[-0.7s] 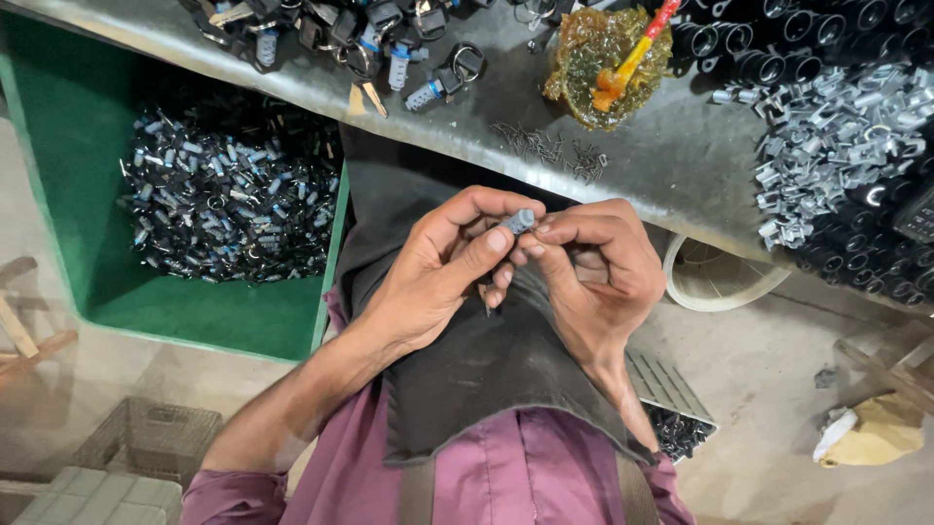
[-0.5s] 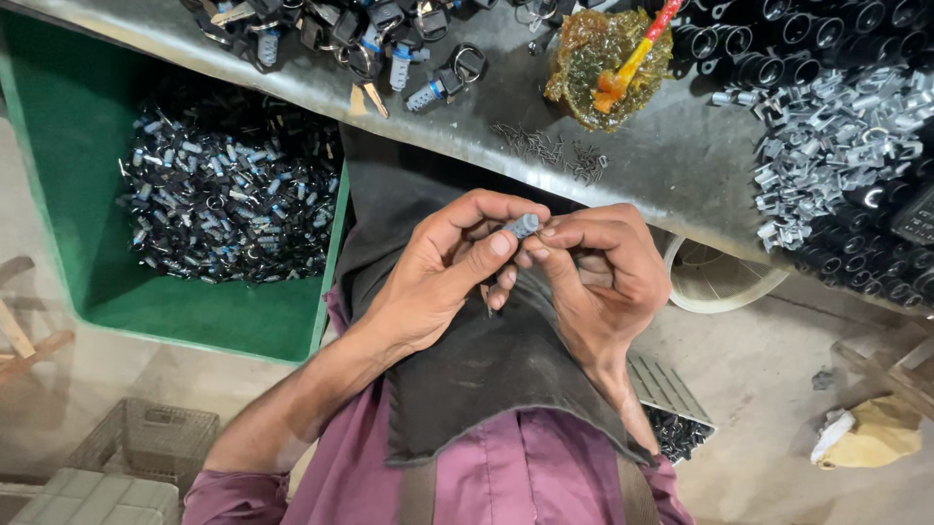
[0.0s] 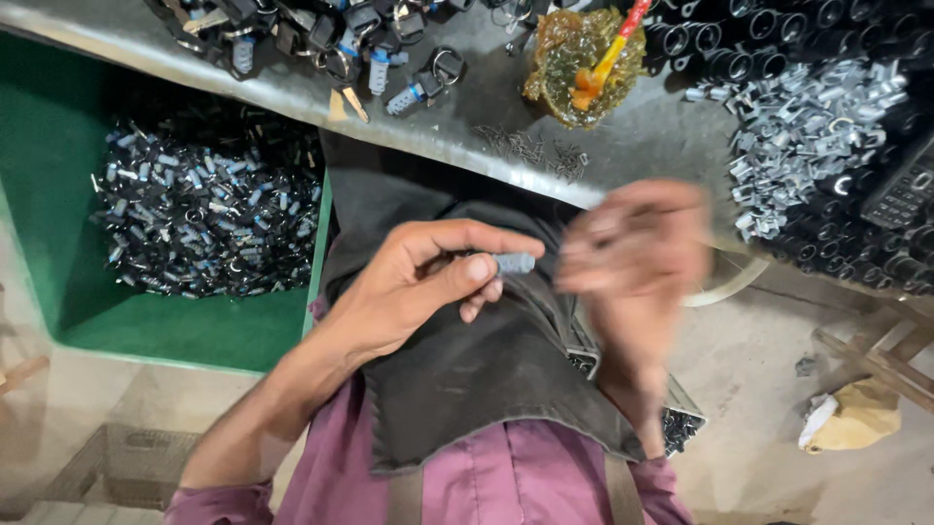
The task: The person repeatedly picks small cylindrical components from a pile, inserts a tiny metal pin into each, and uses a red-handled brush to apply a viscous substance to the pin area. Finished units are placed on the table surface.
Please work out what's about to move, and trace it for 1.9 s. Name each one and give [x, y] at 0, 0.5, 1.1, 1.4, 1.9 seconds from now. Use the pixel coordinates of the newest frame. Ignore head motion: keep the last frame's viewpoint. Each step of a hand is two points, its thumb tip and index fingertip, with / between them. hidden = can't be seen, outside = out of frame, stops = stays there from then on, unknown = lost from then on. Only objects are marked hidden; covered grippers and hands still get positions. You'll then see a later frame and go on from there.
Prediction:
grey-blue lock cylinder with black key: [508, 264] [481, 246] [532, 143] [520, 153] hidden
red-handled brush: [619, 42] [629, 32] [751, 168] [763, 158] [710, 118]
left hand: [494, 263]/[530, 247] [464, 257]/[472, 232] [499, 148]/[523, 146] [492, 147]/[524, 146] [374, 154]/[355, 124]
right hand: [573, 228]/[624, 199] outside [817, 176]/[815, 170] [816, 166]/[803, 164] [489, 188]/[488, 146]

